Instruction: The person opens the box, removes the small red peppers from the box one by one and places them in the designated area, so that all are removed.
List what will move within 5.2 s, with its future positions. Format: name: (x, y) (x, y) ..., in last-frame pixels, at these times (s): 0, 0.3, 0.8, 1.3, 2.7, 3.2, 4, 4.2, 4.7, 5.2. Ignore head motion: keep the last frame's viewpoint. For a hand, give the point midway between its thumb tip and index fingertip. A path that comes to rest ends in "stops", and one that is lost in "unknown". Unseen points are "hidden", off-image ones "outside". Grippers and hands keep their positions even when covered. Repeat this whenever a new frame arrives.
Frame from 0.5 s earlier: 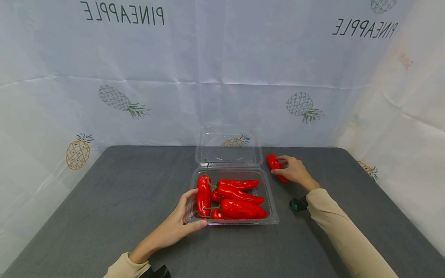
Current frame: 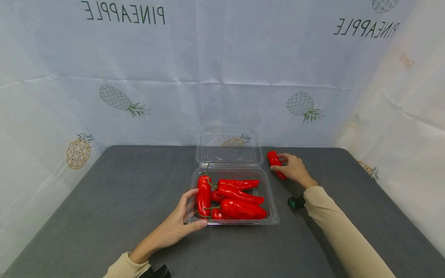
right hand: (277, 162) (276, 161) (277, 160) (279, 160) (270, 172) (259, 180) (242, 193) (239, 196) stops

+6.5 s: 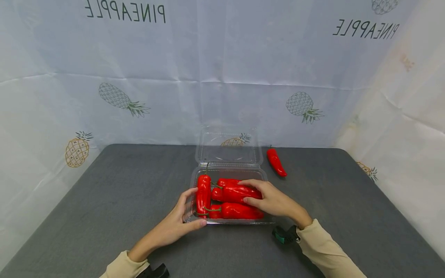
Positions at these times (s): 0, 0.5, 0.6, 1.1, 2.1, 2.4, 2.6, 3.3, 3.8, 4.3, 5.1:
red pepper with thin stem: (241, 194) (244, 189) (245, 187) (251, 182) (267, 172) (273, 169) (276, 168) (282, 166) (291, 163) stops
right hand: (240, 195) (242, 190) (244, 189) (252, 184) (269, 170) (275, 166) (278, 165) (286, 162) (295, 159) stops

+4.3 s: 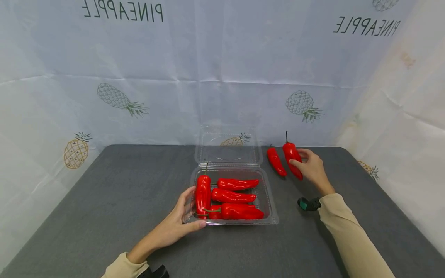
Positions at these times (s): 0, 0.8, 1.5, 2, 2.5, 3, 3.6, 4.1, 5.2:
right hand: (297, 155) (295, 157) (293, 158) (294, 159) (295, 159) (296, 158) (293, 157) (293, 160) (269, 172)

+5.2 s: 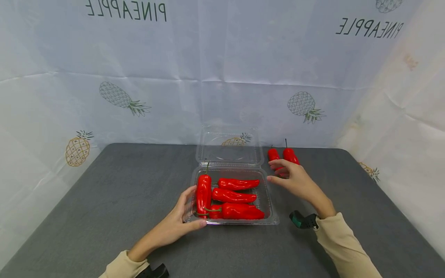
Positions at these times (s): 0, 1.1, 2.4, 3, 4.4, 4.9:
plump red pepper with curved stem: (241, 212) (241, 212) (240, 211) (242, 210) (248, 198) (250, 189)
right hand: (270, 173) (249, 199) (239, 212) (241, 213) (242, 199) (244, 187)

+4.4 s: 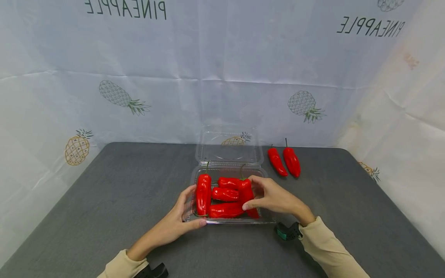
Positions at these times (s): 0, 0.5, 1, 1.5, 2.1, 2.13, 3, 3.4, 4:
plump red pepper with curved stem: (248, 198) (250, 188) (251, 183) (259, 177) (268, 169) (268, 169) (287, 160) (297, 157) (304, 156)
right hand: (242, 199) (244, 187) (250, 181) (259, 175) (271, 167) (272, 167) (290, 159) (300, 156) (307, 155)

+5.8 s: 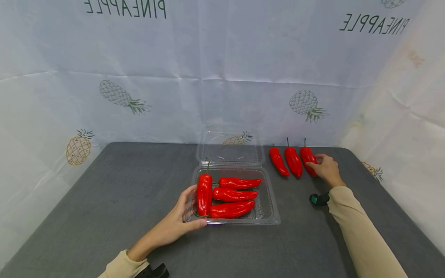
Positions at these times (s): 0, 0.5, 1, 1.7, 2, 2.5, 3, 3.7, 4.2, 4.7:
right hand: (316, 161) (317, 160) (317, 159) (310, 159) (305, 162) (292, 165) (281, 166) (264, 176) (251, 186) (240, 196)

